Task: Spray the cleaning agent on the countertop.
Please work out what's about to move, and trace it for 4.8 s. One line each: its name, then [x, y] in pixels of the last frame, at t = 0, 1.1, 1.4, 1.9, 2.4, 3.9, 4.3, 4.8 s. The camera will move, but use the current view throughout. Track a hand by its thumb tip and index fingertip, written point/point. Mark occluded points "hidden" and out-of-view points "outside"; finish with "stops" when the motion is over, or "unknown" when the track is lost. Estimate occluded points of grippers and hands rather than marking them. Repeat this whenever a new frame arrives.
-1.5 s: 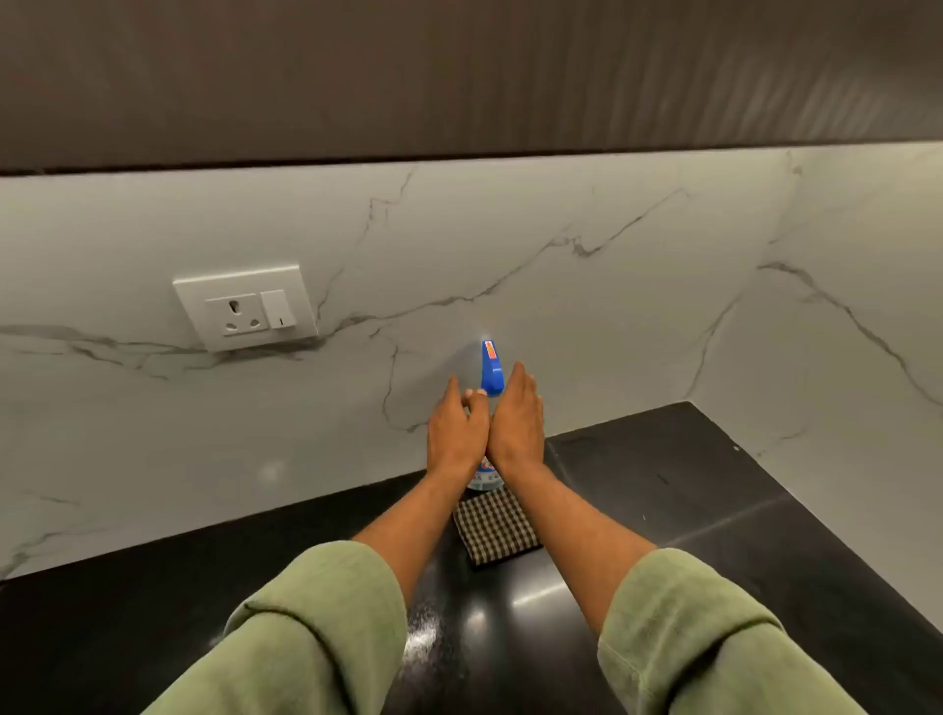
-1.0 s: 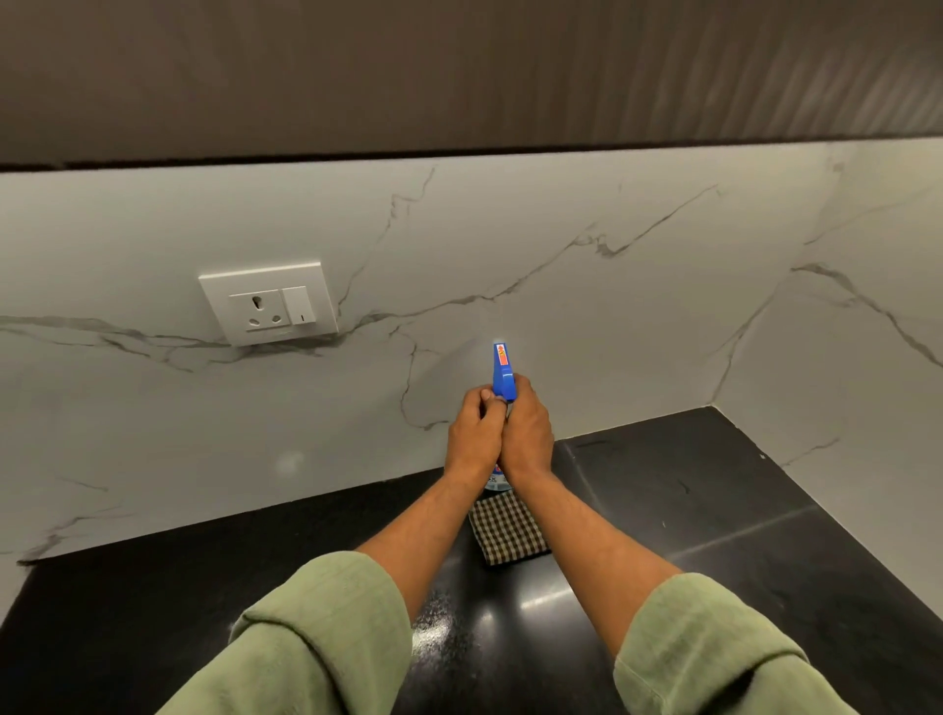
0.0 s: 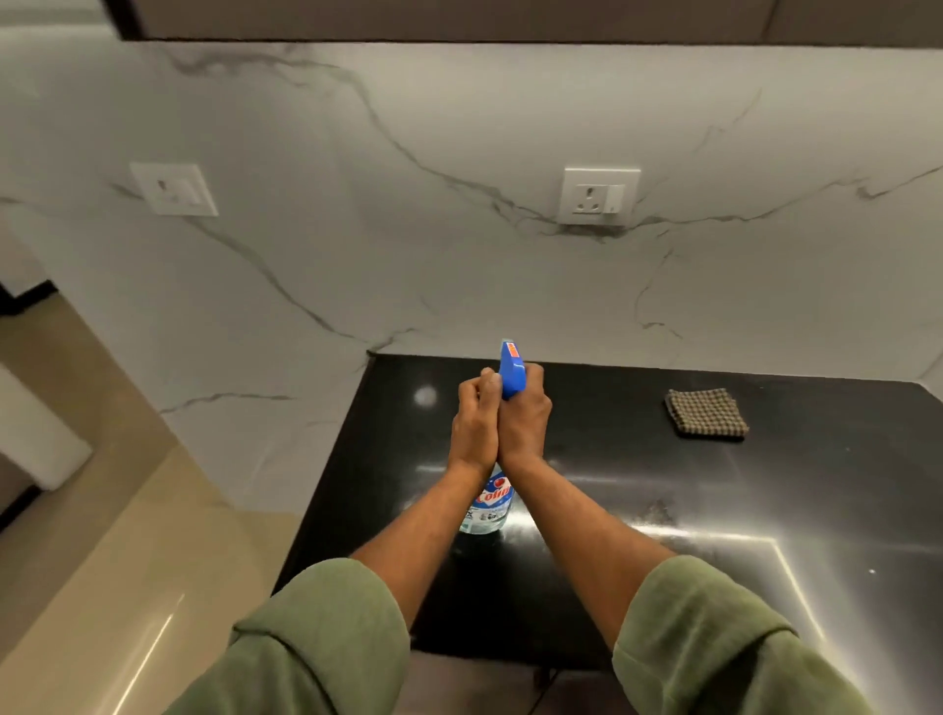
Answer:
clear Colin spray bottle with blue nozzle: [494, 464] [383, 599] [394, 629] [396, 694] outside outside [503, 692] [518, 662]
left hand: [497, 372]/[501, 386] [373, 479]/[411, 493] [387, 504]/[425, 526] [380, 563]/[417, 583] [384, 627]/[417, 649] [478, 607]/[526, 637] [494, 556]/[544, 586] [510, 523]/[560, 562]
right hand: [488, 378]/[506, 381] [384, 468]/[388, 485] [394, 496]/[400, 512] [386, 551]/[391, 570] [378, 614]/[385, 628] [480, 606]/[481, 637] [497, 547]/[494, 579] [516, 520]/[514, 548]

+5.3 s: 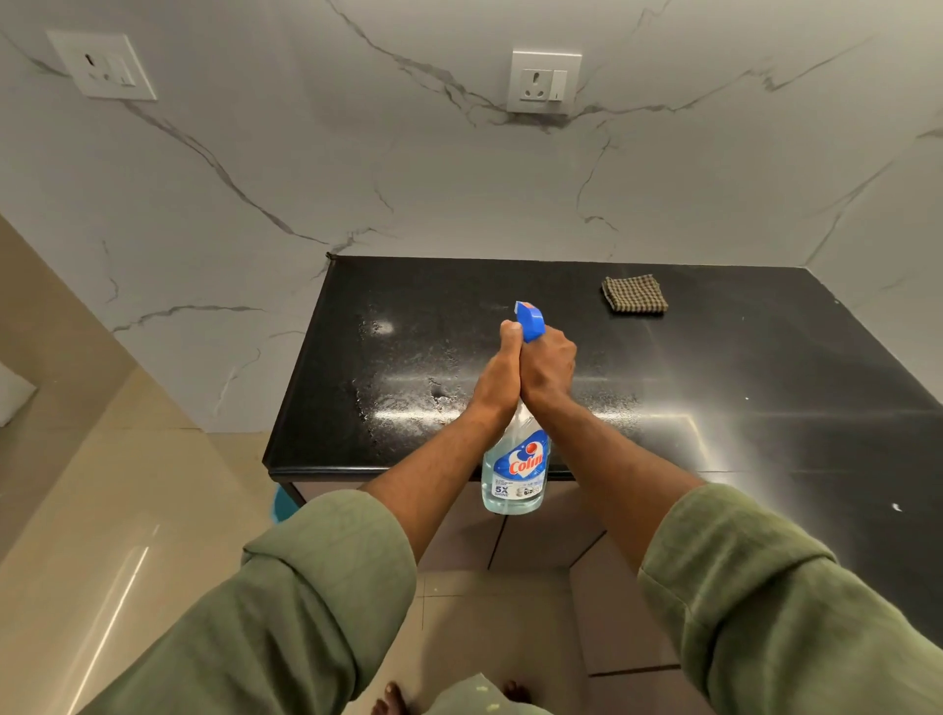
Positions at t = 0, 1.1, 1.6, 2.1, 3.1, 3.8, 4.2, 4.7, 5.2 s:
clear Colin spray bottle with blue nozzle: [520, 431] [595, 486] [594, 527] [592, 549] [509, 476] [511, 408] [600, 281] [650, 204] [641, 215]
left hand: [514, 322]/[552, 353] [606, 381]/[636, 408] [609, 414]/[620, 438] [576, 437]/[591, 473] [508, 373]/[529, 393] [522, 308]/[538, 327] [632, 190]/[633, 218] [675, 129]/[676, 155] [659, 158]/[660, 173]
right hand: [520, 328]/[519, 347] [606, 380]/[602, 403] [593, 422]/[593, 446] [561, 448]/[574, 474] [503, 378]/[503, 397] [511, 315]/[514, 334] [605, 186]/[609, 211] [655, 128]/[656, 147] [644, 154]/[644, 169]

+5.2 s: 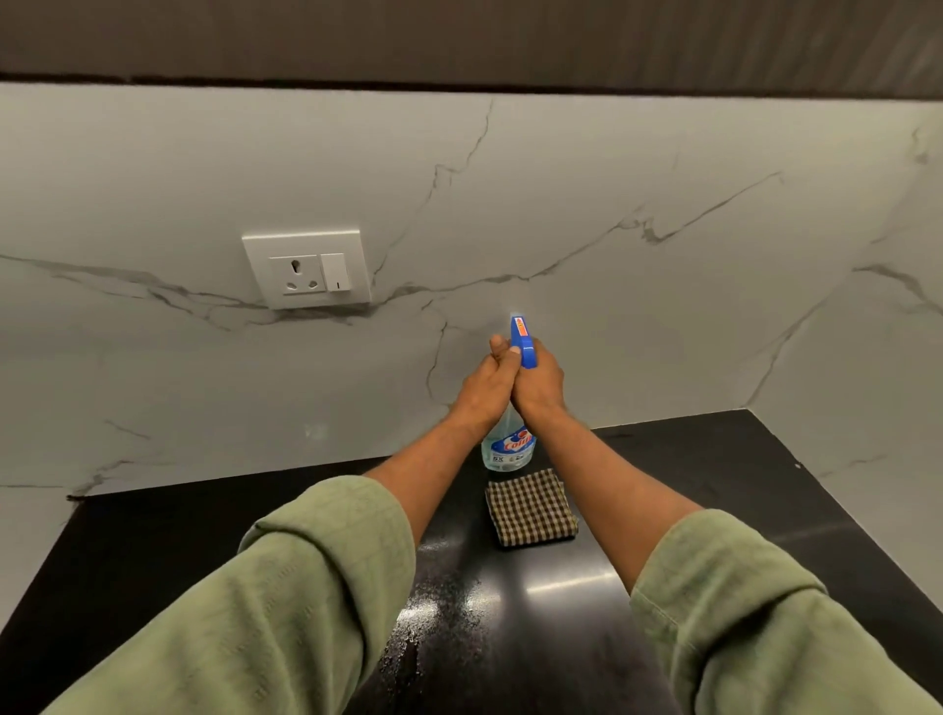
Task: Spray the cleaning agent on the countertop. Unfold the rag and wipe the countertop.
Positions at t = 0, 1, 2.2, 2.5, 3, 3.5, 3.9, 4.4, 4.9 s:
tan and black checked rag: [530, 507] [525, 507] [13, 577] outside outside outside outside outside outside
left hand: [516, 346]/[528, 356] [512, 521]/[499, 497] outside outside outside outside outside outside outside
right hand: [497, 339]/[502, 357] [543, 510]/[565, 492] [5, 609]/[71, 599] outside outside outside outside [177, 542]/[158, 526] [142, 568]/[111, 593]

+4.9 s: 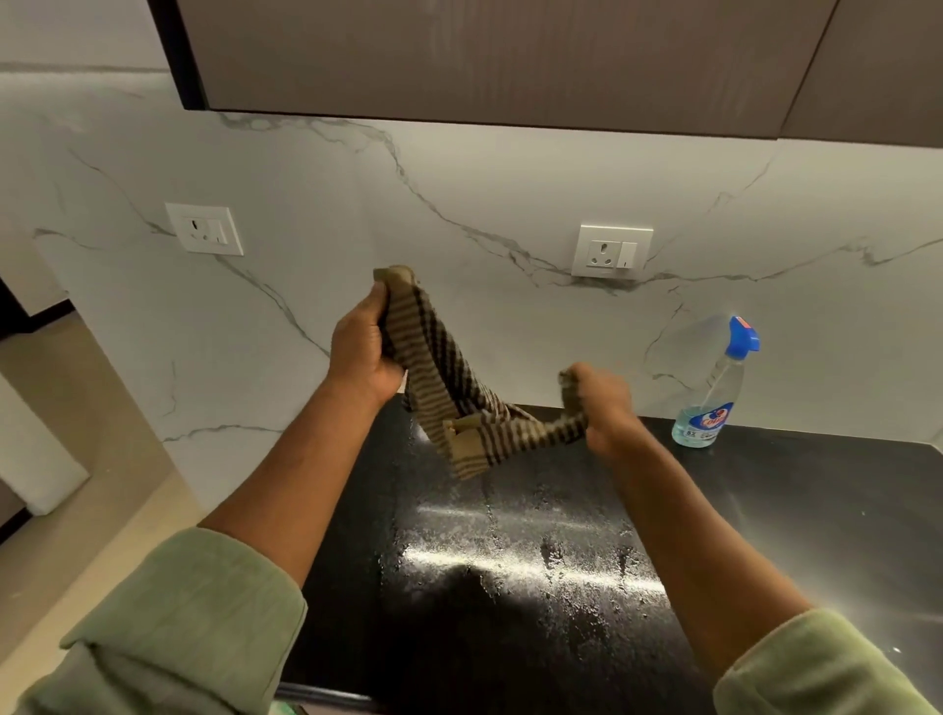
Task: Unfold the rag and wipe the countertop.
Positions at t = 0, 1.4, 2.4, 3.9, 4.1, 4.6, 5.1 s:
tan and black checked rag: [461, 405] [471, 395] [483, 456] [465, 560] [456, 573] [419, 599] [411, 624]
left hand: [386, 284]/[407, 291] [406, 290]/[411, 286] [282, 299]/[288, 304] [437, 562]/[428, 521] [421, 579]/[411, 529] [375, 588]/[383, 557] [363, 646]/[366, 594]
right hand: [573, 375]/[559, 382] [563, 291]/[554, 290] [666, 333]/[657, 336] [483, 566]/[503, 516] [472, 577]/[495, 526] [420, 602]/[455, 548] [406, 628]/[435, 567]

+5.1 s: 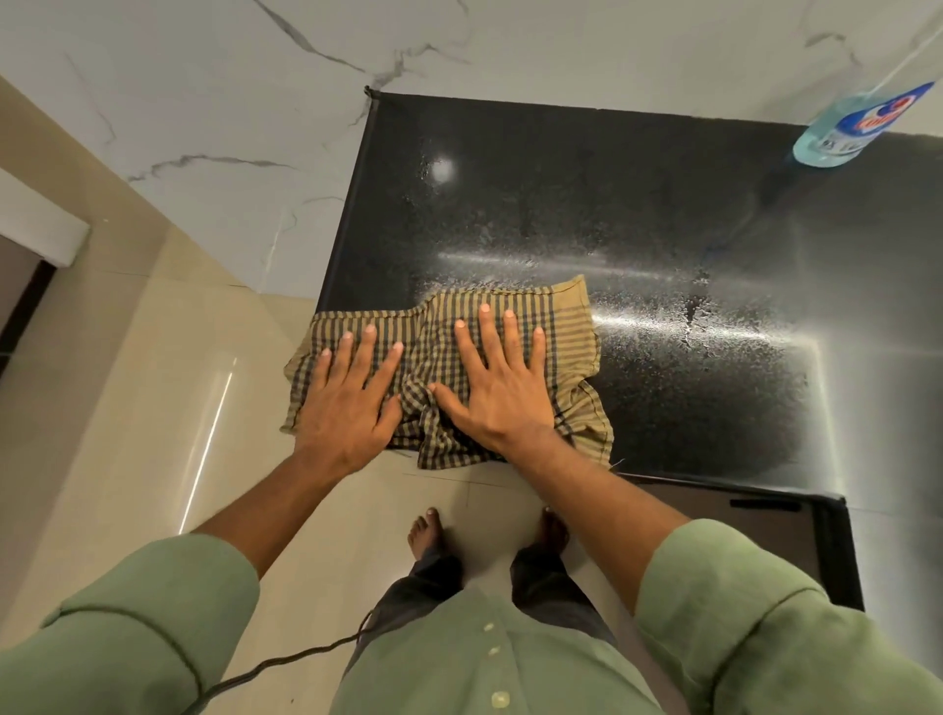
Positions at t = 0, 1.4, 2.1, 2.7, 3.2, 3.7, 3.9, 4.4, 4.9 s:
tan and black checked rag: [442, 376] [500, 364] [485, 380] [631, 388] [651, 388] [655, 355] [655, 330] [654, 313] [643, 344]
left hand: [392, 395]/[389, 346] [449, 343]/[429, 295] [467, 371]/[441, 325] [606, 364]/[569, 307] [642, 381]/[599, 322] [647, 337]/[609, 284] [647, 311]/[612, 260] [636, 331]/[626, 272] [619, 378]/[608, 320]
right hand: [437, 381]/[465, 320] [510, 361]/[542, 301] [497, 378]/[511, 325] [670, 381]/[694, 331] [708, 382]/[742, 336] [706, 343]/[737, 299] [703, 314]/[734, 277] [725, 366]/[754, 315] [713, 399]/[744, 349]

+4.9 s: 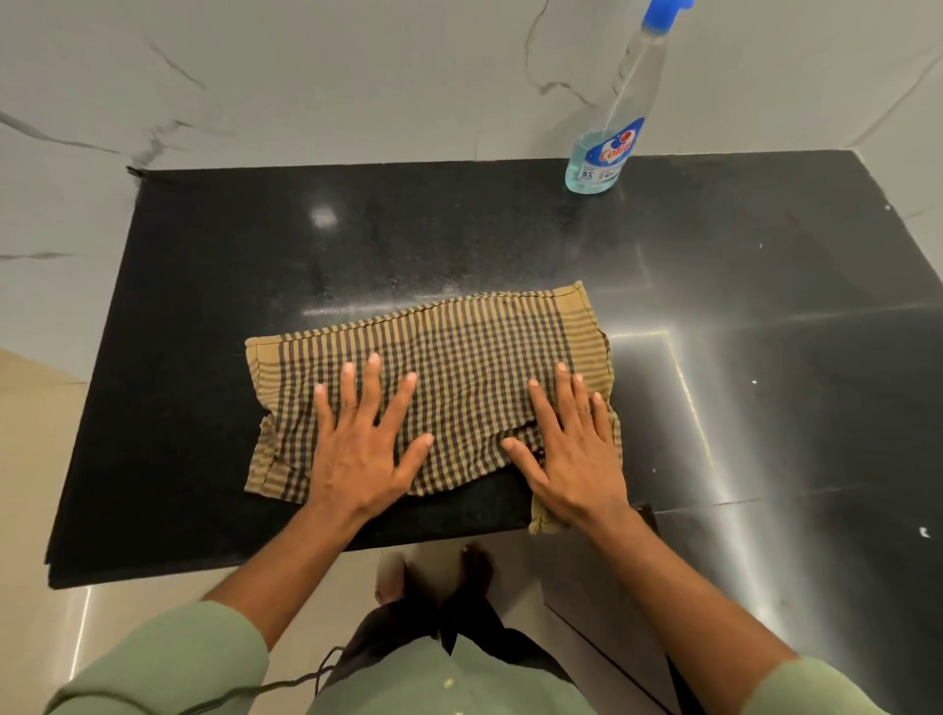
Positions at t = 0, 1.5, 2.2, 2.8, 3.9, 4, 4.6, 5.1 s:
tan and black checked rag: [442, 395] [444, 388] [455, 367] [474, 345] [495, 390] [493, 364] [479, 217] [474, 208]
left hand: [423, 435]/[406, 376] [430, 387]/[393, 333] [450, 373]/[447, 322] [465, 354]/[467, 302] [487, 397]/[478, 338] [485, 371]/[476, 313] [466, 225]/[462, 176] [464, 209]/[457, 165]
right hand: [513, 437]/[539, 379] [487, 382]/[520, 330] [464, 342]/[487, 301] [492, 329]/[505, 287] [514, 373]/[530, 325] [512, 346]/[527, 300] [491, 198]/[511, 169] [488, 188]/[508, 161]

